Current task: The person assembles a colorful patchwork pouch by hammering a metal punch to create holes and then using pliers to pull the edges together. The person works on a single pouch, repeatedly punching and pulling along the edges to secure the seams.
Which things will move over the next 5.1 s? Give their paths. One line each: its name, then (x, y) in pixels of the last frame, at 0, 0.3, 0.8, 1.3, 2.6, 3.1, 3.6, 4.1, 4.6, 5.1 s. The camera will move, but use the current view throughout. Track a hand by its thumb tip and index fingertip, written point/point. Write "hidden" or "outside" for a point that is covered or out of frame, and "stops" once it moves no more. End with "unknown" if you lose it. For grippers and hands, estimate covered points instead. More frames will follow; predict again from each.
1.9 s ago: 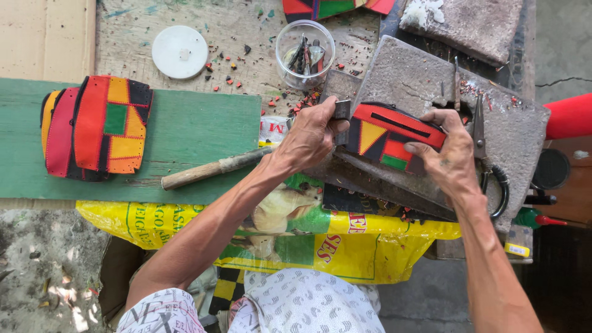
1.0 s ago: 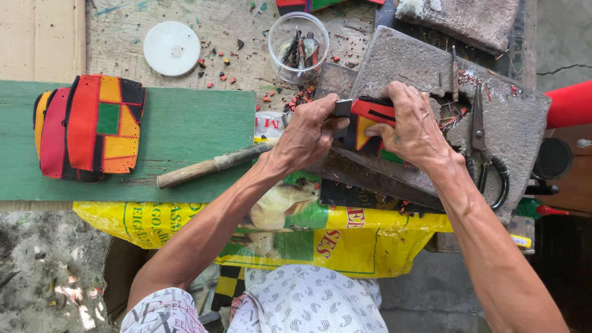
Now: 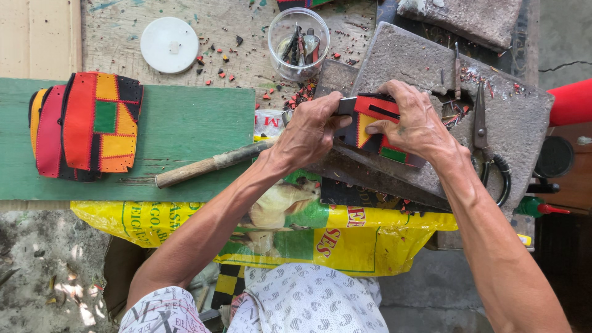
patchwork pouch with zipper slot: (382, 130) (384, 130) (391, 146) stops
wooden-handled ball-peen hammer: (225, 160) (225, 160) (225, 160) (226, 160) (412, 192) (454, 159) (468, 144) (451, 151) (434, 167) (455, 160)
flat dark metal punch: (345, 106) (345, 106) (355, 118) (362, 116) (360, 112) (358, 113) (356, 119) (355, 119) (355, 127) (357, 124)
left hand: (344, 119)/(335, 112) (344, 118)/(335, 111) (339, 134)/(344, 118) (353, 130)/(348, 120) (346, 124)/(354, 119) (349, 126)/(346, 119) (347, 129)/(352, 121) (349, 128)/(346, 121) stops
right hand: (367, 131)/(380, 95) (368, 131)/(380, 96) (362, 178)/(369, 178) (269, 154)/(267, 159) (392, 172)/(398, 166) (436, 148)/(442, 144) (451, 134)/(462, 128) (428, 139)/(443, 133) (415, 149)/(426, 136) (436, 145)/(451, 140)

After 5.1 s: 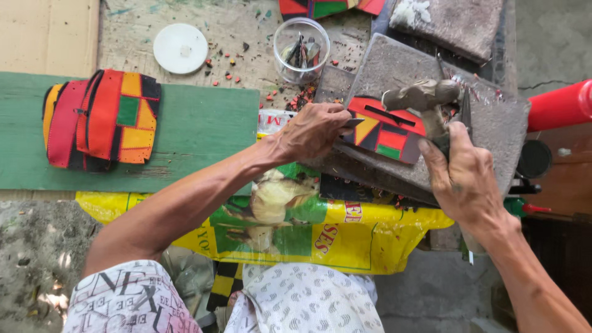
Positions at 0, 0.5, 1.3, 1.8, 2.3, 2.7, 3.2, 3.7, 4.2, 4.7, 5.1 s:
wooden-handled ball-peen hammer: (443, 148) (414, 167) (440, 135) (441, 157) (524, 164) (522, 174) (522, 178) (395, 176) (390, 178) (374, 177) (374, 178)
flat dark metal punch: (352, 123) (355, 119) (328, 103) (321, 95) (315, 97) (326, 113) (297, 109) (295, 108) (295, 117) (316, 107) (314, 106)
left hand: (344, 130)/(342, 123) (342, 132)/(348, 123) (336, 102)/(335, 102) (328, 97)/(326, 95) (324, 99)/(324, 101) (331, 113)/(328, 111) (305, 112)/(306, 106) (303, 111)/(297, 103) (305, 119)/(302, 118) (321, 119)/(315, 115) (320, 119)/(313, 116)
right hand: (426, 140)/(439, 136) (401, 165)/(414, 155) (423, 109)/(425, 113) (426, 134)/(433, 142) (516, 147)/(520, 155) (523, 154)/(517, 164) (523, 151)/(520, 157) (378, 165)/(386, 159) (373, 170)/(382, 163) (364, 180)/(375, 165) (364, 183)/(375, 171)

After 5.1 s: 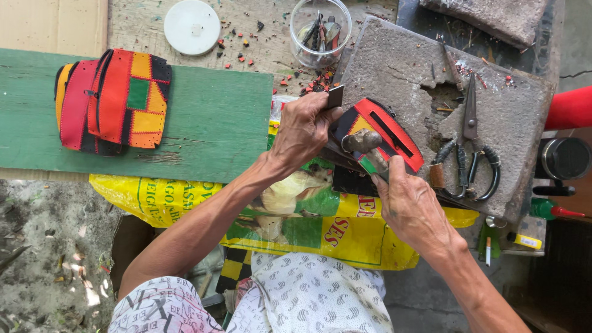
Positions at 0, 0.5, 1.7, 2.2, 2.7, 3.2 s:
wooden-handled ball-peen hammer: (391, 176) (409, 176) (407, 116) (406, 111) (406, 113) (441, 114)
flat dark metal punch: (333, 98) (341, 108) (327, 140) (326, 104) (326, 105) (340, 114)
left hand: (338, 112)/(331, 108) (341, 120)/(332, 114) (335, 145)/(327, 143) (331, 117)/(325, 111) (332, 118)/(325, 111) (332, 126)/(328, 120)
right hand: (380, 181)/(393, 168) (391, 173)/(402, 167) (377, 143)/(407, 116) (377, 139)/(410, 112) (376, 140)/(409, 114) (416, 109)/(429, 111)

